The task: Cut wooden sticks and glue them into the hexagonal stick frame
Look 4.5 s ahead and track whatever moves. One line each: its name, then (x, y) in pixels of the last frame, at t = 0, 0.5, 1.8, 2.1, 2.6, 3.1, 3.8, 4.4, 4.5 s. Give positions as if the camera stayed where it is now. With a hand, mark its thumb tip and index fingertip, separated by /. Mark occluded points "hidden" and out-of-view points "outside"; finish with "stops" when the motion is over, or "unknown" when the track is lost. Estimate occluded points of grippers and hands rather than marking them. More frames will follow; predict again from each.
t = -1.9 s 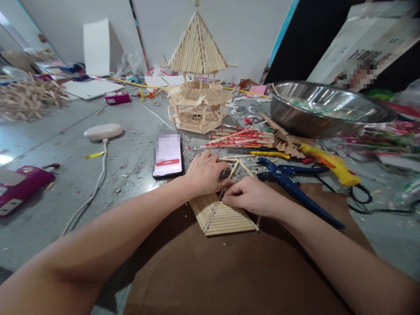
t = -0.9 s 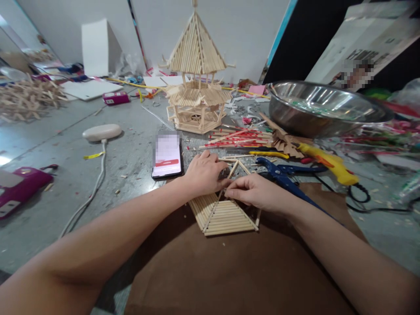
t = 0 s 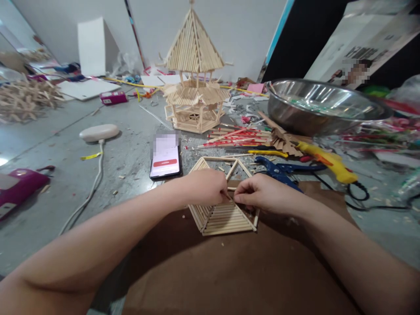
left hand: (226, 199)/(224, 200) (226, 199)/(226, 200) (219, 199)/(225, 202) (221, 199)/(225, 202) (219, 197)/(217, 193) (219, 199)/(218, 196) stops
right hand: (236, 199)/(238, 207) (235, 200)/(239, 208) (234, 200)/(237, 207) (234, 198)/(236, 204) (229, 197)/(228, 204) (227, 200)/(229, 208) (227, 200)/(230, 208) (228, 201)/(233, 210) (228, 200)/(234, 210)

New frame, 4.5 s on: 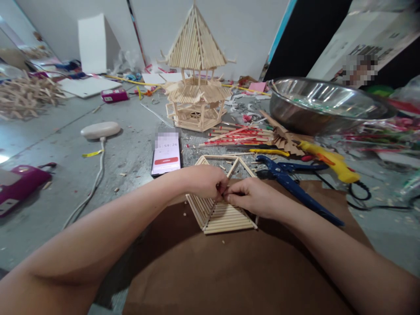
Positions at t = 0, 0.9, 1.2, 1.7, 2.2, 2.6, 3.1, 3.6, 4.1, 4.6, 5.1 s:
left hand: (221, 201)/(220, 196) (220, 200)/(220, 197) (220, 200)/(220, 196) (216, 163)/(211, 163) (215, 159)/(212, 160) (214, 159)/(213, 159) (213, 159)/(213, 154) (215, 161)/(215, 158) stops
right hand: (229, 199)/(235, 209) (229, 199)/(241, 209) (229, 200)/(241, 208) (232, 186)/(234, 195) (239, 172)/(244, 184) (272, 151)/(265, 148) (258, 160)/(254, 159) (255, 159)/(255, 161) (256, 152)/(256, 152) (256, 160)/(256, 160) (258, 159)/(255, 161)

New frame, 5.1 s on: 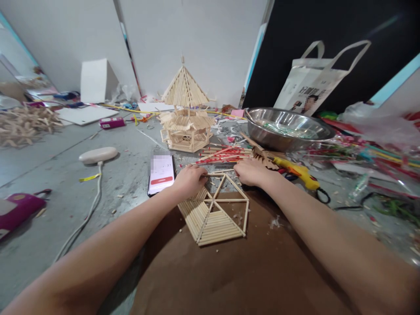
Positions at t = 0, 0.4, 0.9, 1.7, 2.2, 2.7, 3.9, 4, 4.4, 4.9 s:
blue pipe cutter: (289, 177) (289, 177) (289, 177) (289, 177) (289, 177) (289, 177) (289, 177) (289, 177) (265, 186) (292, 164)
short wooden stick piece: hidden hidden (223, 183) (216, 205) (217, 204) (217, 205) (220, 192) (223, 190) (225, 188) (225, 176)
left hand: (206, 179)/(206, 176) (207, 176)/(207, 175) (224, 194)/(221, 194) (218, 206)/(217, 207) (218, 208)/(218, 209) (217, 209)/(217, 210) (219, 195)/(219, 199) (222, 192)/(221, 197) (224, 190)/(223, 195) (223, 180)/(225, 174)
right hand: (241, 174)/(239, 176) (233, 174)/(233, 174) (225, 192)/(226, 190) (226, 195)/(227, 195) (225, 196)/(226, 198) (225, 197)/(226, 199) (249, 173)/(250, 175) (256, 175)/(259, 177) (266, 194)/(274, 193) (282, 173)/(287, 169)

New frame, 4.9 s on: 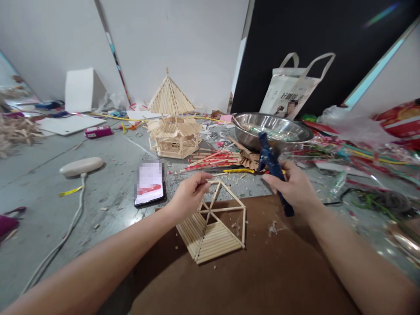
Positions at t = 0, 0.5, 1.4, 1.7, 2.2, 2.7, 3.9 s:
blue pipe cutter: (273, 166) (269, 173) (276, 185) (254, 196) (256, 189) (241, 194) (238, 198)
short wooden stick piece: (211, 181) (206, 180) (219, 186) (230, 202) (223, 193) (221, 191) (219, 198)
left hand: (209, 186)/(212, 179) (207, 177)/(208, 190) (218, 185)/(212, 203) (233, 196)/(226, 210) (225, 196)/(224, 201) (221, 196)/(220, 196) (218, 199)/(220, 201)
right hand: (264, 176)/(269, 172) (268, 194)/(265, 189) (248, 194)/(249, 192) (238, 208)/(235, 201) (244, 202)/(242, 190) (246, 206)/(239, 187) (244, 209)/(239, 194)

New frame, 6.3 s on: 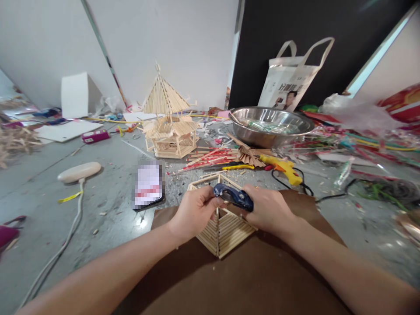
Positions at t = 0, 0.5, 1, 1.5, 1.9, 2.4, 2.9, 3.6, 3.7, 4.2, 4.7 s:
blue pipe cutter: (236, 197) (236, 196) (244, 187) (236, 196) (236, 195) (236, 196) (236, 197) (236, 198) (237, 198) (249, 176) (249, 178)
short wooden stick piece: (222, 201) (223, 201) (220, 193) (218, 198) (218, 198) (218, 199) (218, 199) (218, 202) (219, 203) (221, 197) (219, 201)
right hand: (240, 205)/(244, 199) (241, 206)/(245, 199) (250, 199)/(245, 185) (244, 206)/(239, 190) (242, 206)/(239, 190) (242, 206)/(238, 190) (242, 206)/(239, 194) (241, 207)/(240, 197) (240, 207)/(242, 198) (247, 184)/(258, 173) (248, 182)/(255, 172)

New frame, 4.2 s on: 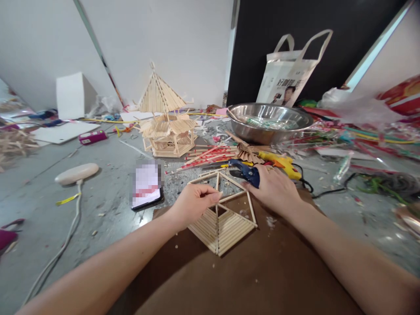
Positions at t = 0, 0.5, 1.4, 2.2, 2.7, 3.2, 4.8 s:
blue pipe cutter: (248, 173) (248, 175) (260, 184) stops
yellow hot glue gun: (282, 163) (282, 163) (282, 163) (282, 163) (282, 163) (282, 163) (253, 187)
short wooden stick piece: (219, 194) (218, 199) (218, 216) (216, 215) (215, 216) (218, 214) (203, 178)
left hand: (221, 196)/(221, 202) (219, 199)/(218, 203) (218, 212)/(213, 218) (215, 214)/(215, 217) (213, 214)/(212, 220) (215, 215)/(215, 220) (199, 172)/(199, 177)
right hand: (246, 181)/(257, 170) (247, 179)/(253, 169) (231, 202)/(231, 201) (230, 204)/(230, 203) (231, 204)/(230, 202) (267, 165)/(267, 163) (241, 198)/(242, 193)

